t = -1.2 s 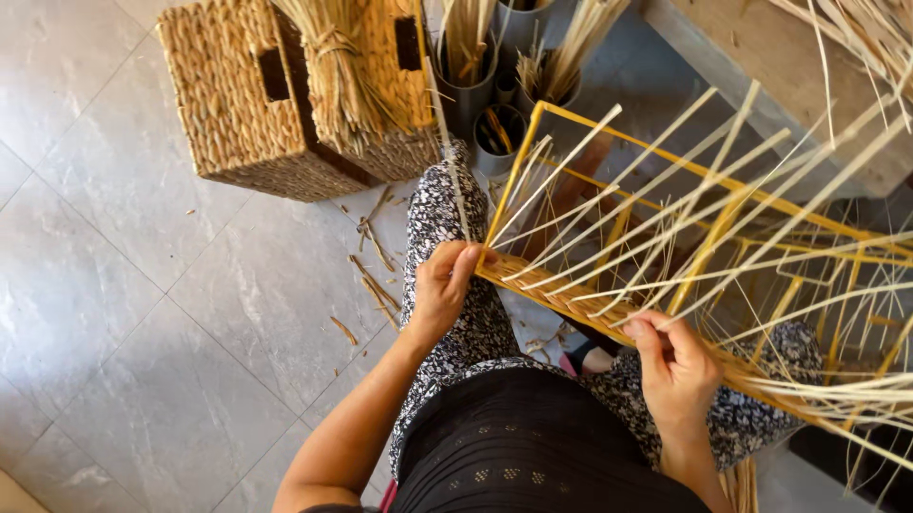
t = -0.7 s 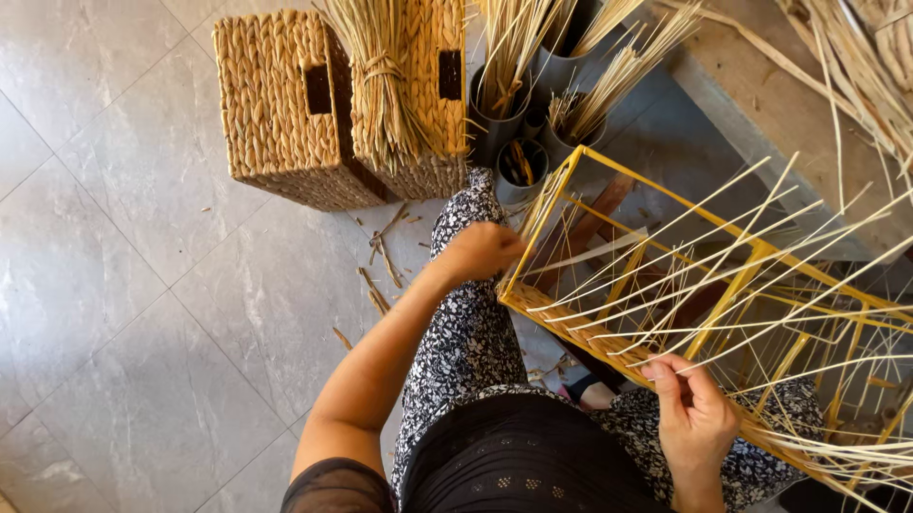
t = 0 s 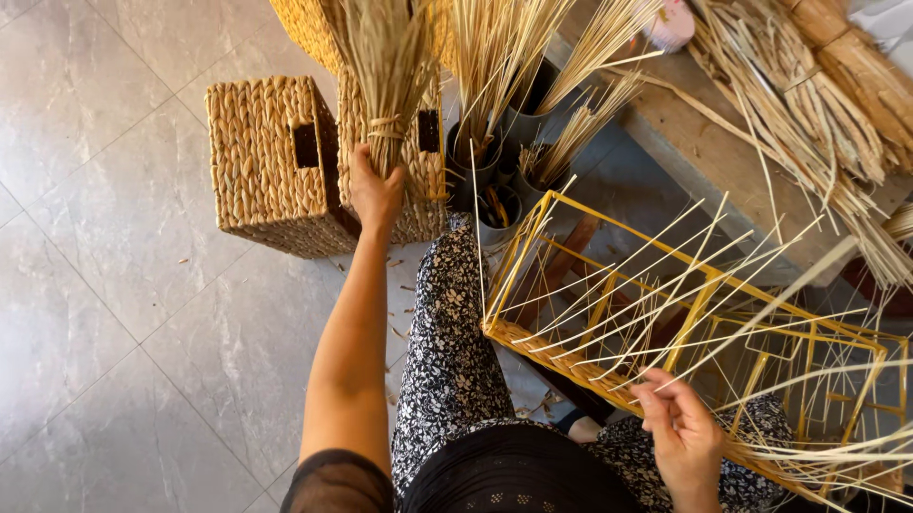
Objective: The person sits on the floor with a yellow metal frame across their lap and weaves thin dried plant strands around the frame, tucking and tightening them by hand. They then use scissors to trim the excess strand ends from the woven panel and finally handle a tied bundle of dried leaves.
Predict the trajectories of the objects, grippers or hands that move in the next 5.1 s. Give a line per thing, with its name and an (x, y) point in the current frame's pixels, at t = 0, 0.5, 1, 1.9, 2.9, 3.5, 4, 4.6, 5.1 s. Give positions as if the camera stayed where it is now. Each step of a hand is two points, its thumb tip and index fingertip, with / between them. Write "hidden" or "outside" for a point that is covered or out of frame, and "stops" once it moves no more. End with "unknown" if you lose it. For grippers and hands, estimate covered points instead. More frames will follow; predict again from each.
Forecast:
yellow metal frame with woven strands: (688, 336) (765, 392) stops
tied bundle of dried leaves: (382, 78) (409, 141) (525, 194) (415, 159) (572, 234) (585, 235) (583, 244) (580, 245) (568, 241)
single dried leaf strand: hidden hidden hidden (722, 392) (658, 240) (662, 249) (662, 252) (639, 245) (610, 237)
left hand: (404, 163)/(369, 142) (430, 252)/(462, 215) (549, 331)/(564, 276) (456, 253)/(459, 196) (569, 347)/(575, 302) (580, 343)/(570, 274) (586, 348)/(570, 281) (586, 343)/(567, 290) (582, 339)/(565, 286)
right hand: (648, 392)/(652, 369) (745, 463)/(723, 450) (572, 370)/(578, 363) (716, 447)/(681, 439) (600, 370)/(596, 354) (601, 364)/(591, 349) (593, 368)/(591, 350) (601, 358)/(588, 358) (596, 357)/(577, 348)

